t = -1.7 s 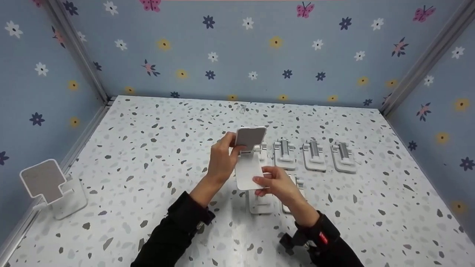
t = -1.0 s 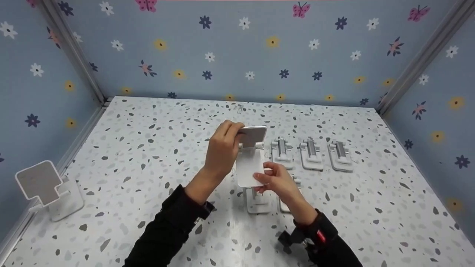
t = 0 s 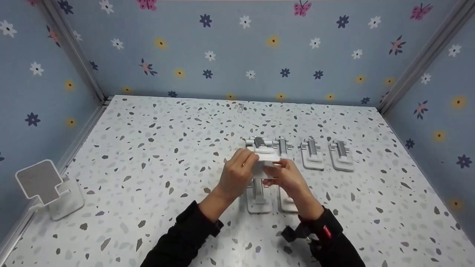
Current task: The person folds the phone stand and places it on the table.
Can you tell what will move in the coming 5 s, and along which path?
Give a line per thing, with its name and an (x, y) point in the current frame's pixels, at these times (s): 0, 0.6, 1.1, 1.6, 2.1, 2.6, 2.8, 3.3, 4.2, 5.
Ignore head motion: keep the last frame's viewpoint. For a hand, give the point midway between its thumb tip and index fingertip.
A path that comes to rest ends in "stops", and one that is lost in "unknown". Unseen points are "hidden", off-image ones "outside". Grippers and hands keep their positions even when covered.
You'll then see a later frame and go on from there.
white folding phone stand: (262, 157) (262, 159) (262, 156) (261, 154) (257, 155) (256, 157) (255, 162) (276, 168) (317, 183) (324, 192)
left hand: (246, 156) (246, 157) (252, 155) (249, 156) (245, 158) (243, 162) (239, 163) (172, 148) (42, 161) (33, 178)
right hand: (257, 164) (258, 160) (264, 157) (262, 157) (259, 160) (257, 164) (256, 167) (276, 173) (315, 187) (323, 196)

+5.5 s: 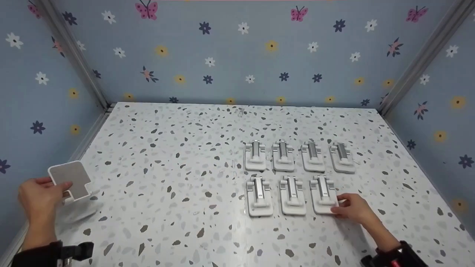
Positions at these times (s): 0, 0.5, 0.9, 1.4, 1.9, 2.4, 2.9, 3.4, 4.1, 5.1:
white folding phone stand: (73, 191) (129, 162) (178, 154) (233, 158) (251, 161) (252, 163) (248, 163) (247, 166) (252, 165) (257, 165)
left hand: (57, 179) (114, 152) (166, 143) (220, 145) (237, 150) (241, 152) (237, 149) (229, 146) (242, 138) (244, 164)
right hand: (329, 202) (328, 196) (297, 180) (256, 172) (249, 174) (252, 174) (250, 177) (249, 178) (253, 174) (257, 172)

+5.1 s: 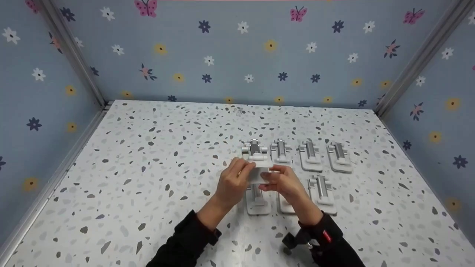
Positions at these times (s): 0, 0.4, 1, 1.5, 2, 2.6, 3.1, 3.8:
white folding phone stand: (257, 163) (256, 163) (259, 162) (262, 157) (260, 157) (262, 157) (308, 162) (352, 192)
left hand: (243, 163) (243, 165) (247, 166) (245, 159) (247, 162) (249, 164) (225, 151) (184, 135)
right hand: (256, 171) (254, 170) (260, 165) (264, 160) (263, 161) (265, 163) (313, 166) (359, 193)

